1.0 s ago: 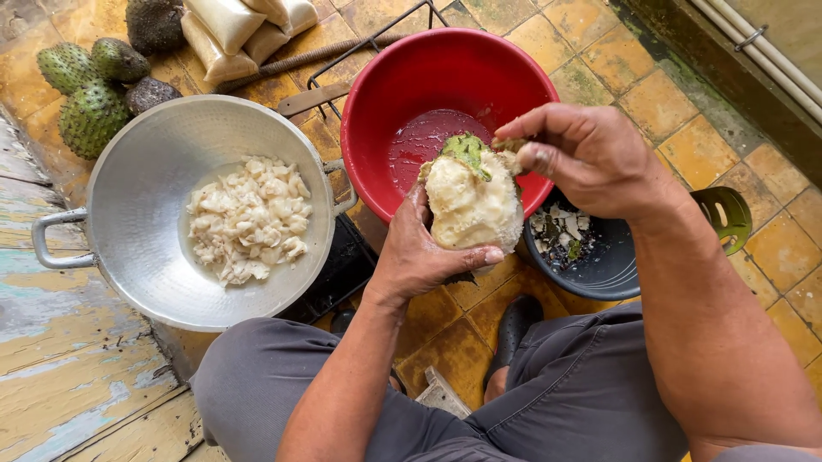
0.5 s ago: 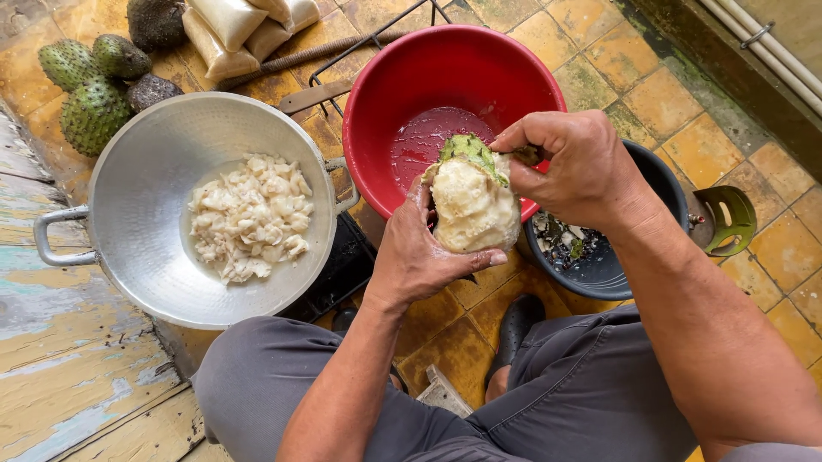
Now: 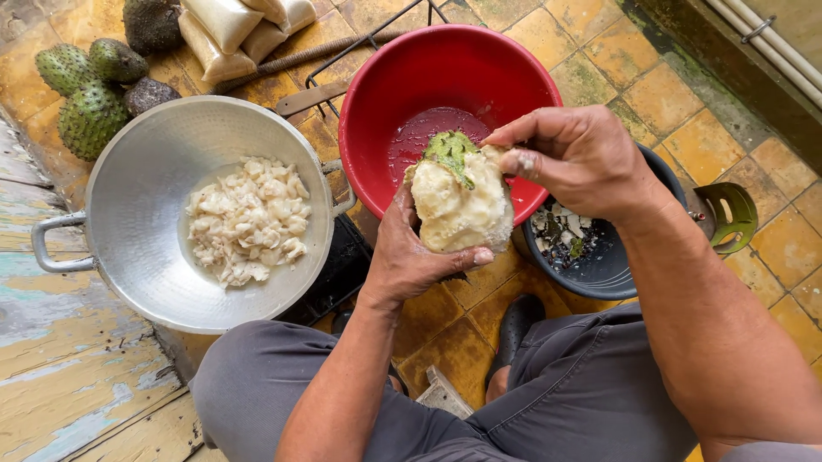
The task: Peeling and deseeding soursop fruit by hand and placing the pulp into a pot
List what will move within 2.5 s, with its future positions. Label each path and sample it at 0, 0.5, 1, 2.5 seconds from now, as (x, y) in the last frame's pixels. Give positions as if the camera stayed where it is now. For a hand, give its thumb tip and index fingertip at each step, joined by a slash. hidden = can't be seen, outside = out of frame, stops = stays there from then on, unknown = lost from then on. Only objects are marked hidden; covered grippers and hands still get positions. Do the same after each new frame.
partly peeled soursop fruit: (461, 195) (466, 201) (443, 201) (470, 202)
left hand: (489, 261)/(447, 174) (490, 266)/(451, 181) (453, 239)/(442, 179) (490, 221)/(450, 175)
right hand: (502, 166)/(492, 154) (509, 163)/(499, 159) (555, 143)/(556, 161) (467, 148)/(489, 157)

